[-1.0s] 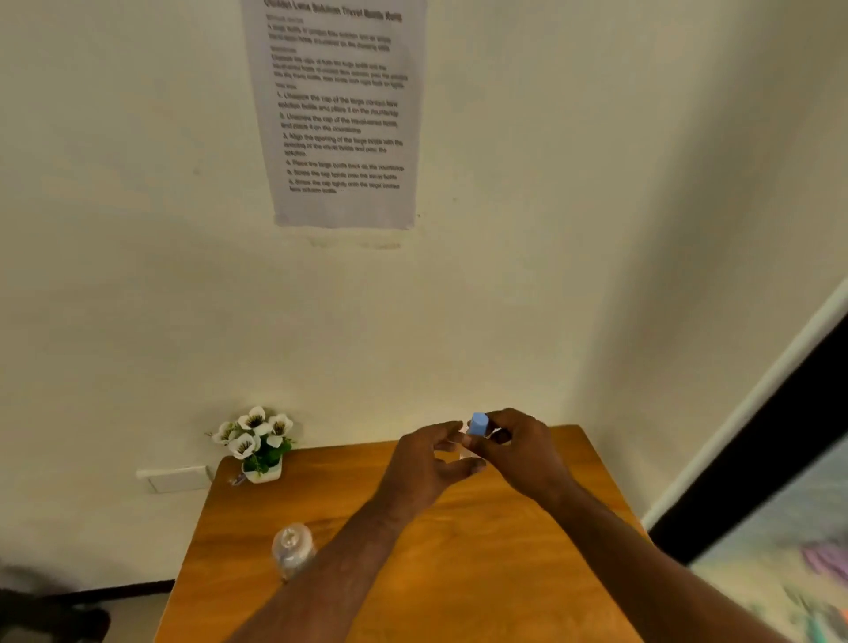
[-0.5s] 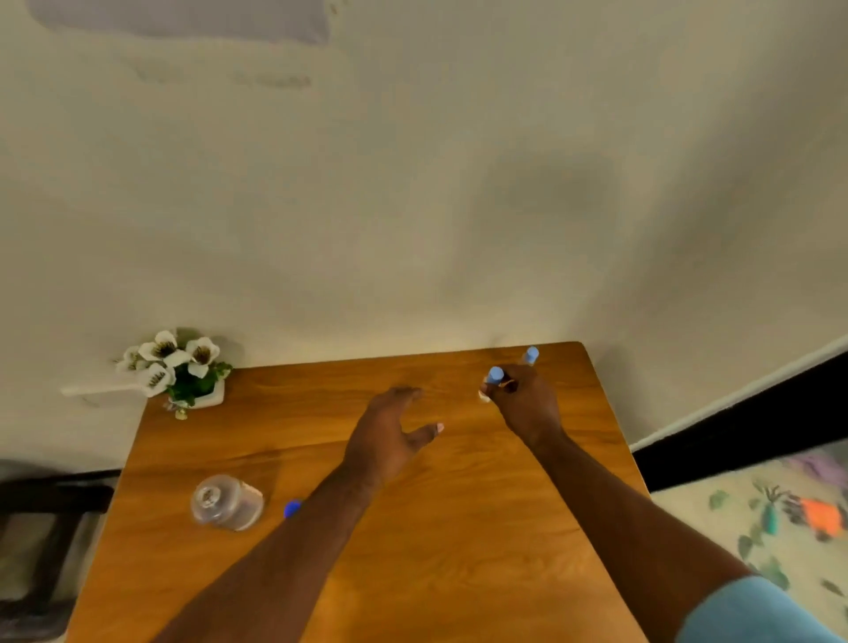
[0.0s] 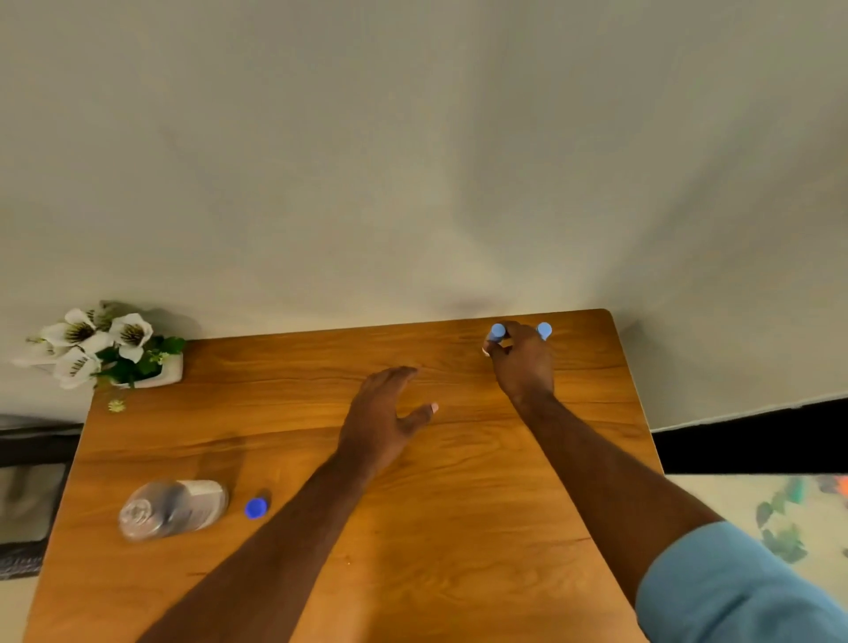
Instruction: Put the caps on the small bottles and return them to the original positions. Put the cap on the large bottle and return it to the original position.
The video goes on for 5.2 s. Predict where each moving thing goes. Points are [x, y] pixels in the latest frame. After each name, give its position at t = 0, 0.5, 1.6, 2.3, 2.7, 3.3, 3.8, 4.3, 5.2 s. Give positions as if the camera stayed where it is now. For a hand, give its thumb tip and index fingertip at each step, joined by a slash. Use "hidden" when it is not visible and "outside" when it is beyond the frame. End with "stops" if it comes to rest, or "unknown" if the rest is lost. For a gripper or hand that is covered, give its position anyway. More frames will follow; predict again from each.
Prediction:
large clear plastic bottle: [174, 509] [174, 509] [169, 506] [145, 493] [83, 454] outside hidden hidden hidden
dark blue bottle cap: [256, 508] [256, 508] [256, 508] [237, 495] [117, 414] hidden hidden hidden hidden
left hand: [434, 402]/[417, 366] [407, 428]/[390, 381] [175, 547]/[142, 478] [153, 535]/[132, 472] [83, 511]/[52, 417] unknown
right hand: [490, 343]/[493, 333] [484, 359]/[505, 333] [228, 524]/[245, 487] [210, 527]/[219, 498] [76, 467]/[69, 419] unknown

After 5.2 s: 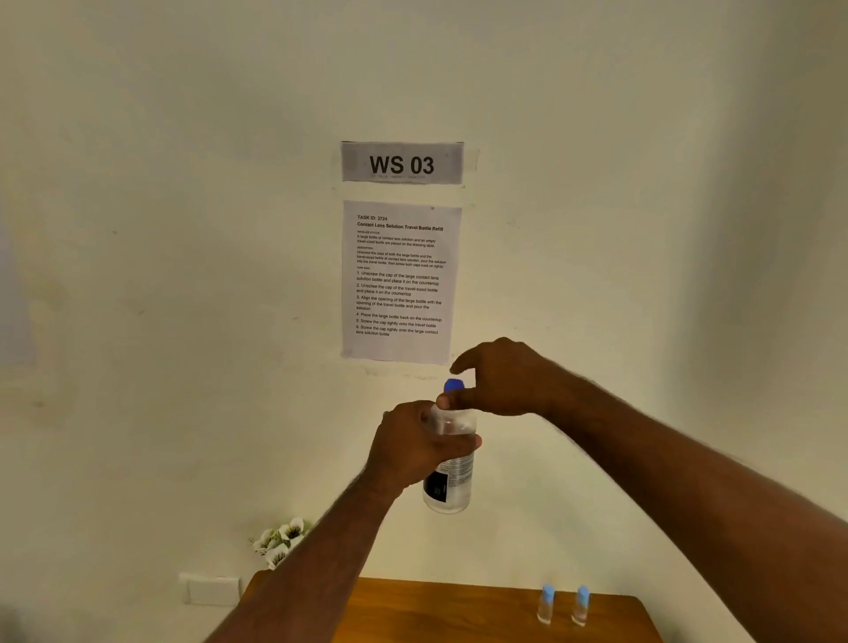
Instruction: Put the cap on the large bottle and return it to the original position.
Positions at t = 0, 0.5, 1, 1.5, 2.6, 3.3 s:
large clear plastic bottle: [449, 456] [432, 456] [435, 453] [426, 455] [348, 567] [340, 586]
dark blue bottle cap: [453, 388] [434, 391] [432, 393] [427, 396] [353, 545] [347, 567]
left hand: [480, 438]/[451, 422] [464, 437]/[433, 419] [466, 429]/[433, 425] [454, 432]/[426, 422] [309, 607]/[283, 570] [289, 632]/[272, 592]
right hand: [440, 397]/[453, 372] [440, 400]/[441, 369] [432, 390]/[433, 390] [424, 414]/[440, 397] [330, 580]/[355, 549] [322, 605]/[350, 566]

